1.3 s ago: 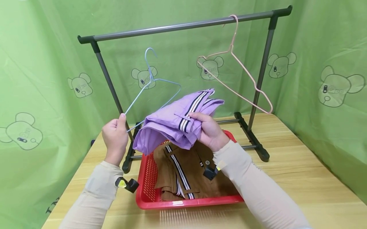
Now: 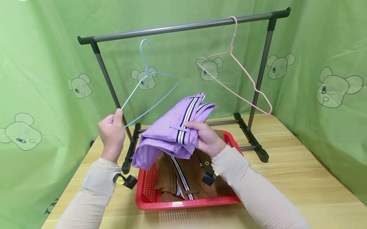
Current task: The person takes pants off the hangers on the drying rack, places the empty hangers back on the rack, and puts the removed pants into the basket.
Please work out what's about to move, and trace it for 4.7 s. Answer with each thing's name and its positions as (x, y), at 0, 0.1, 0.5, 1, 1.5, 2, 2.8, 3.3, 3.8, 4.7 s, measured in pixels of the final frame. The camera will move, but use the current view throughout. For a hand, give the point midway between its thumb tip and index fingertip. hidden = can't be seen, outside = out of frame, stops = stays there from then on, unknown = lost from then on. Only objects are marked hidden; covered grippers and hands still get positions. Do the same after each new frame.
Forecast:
light blue wire hanger: (149, 89) (148, 88) (146, 84) (142, 80) (141, 75) (143, 74) (143, 80) stops
folded purple pants: (171, 130) (171, 130) (170, 133) (166, 137) (166, 139) (166, 140) (171, 143) (170, 145) (175, 152) (184, 156)
left hand: (129, 118) (128, 117) (126, 115) (123, 111) (122, 106) (125, 103) (128, 106) (132, 103) (131, 100) (123, 106)
right hand: (192, 121) (191, 121) (189, 124) (185, 129) (183, 132) (183, 134) (189, 136) (186, 139) (191, 144) (204, 139)

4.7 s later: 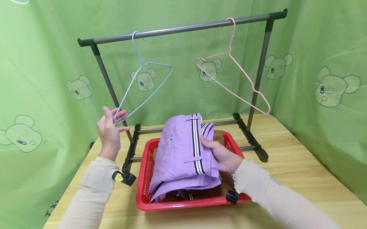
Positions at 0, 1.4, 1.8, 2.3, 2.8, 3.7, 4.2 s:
folded purple pants: (183, 156) (189, 160) (190, 160) (191, 161) (190, 162) stops
left hand: (123, 107) (145, 129) (154, 139) (158, 150) stops
right hand: (204, 139) (210, 141) (213, 144) (214, 149) (215, 154) (218, 161) (217, 158)

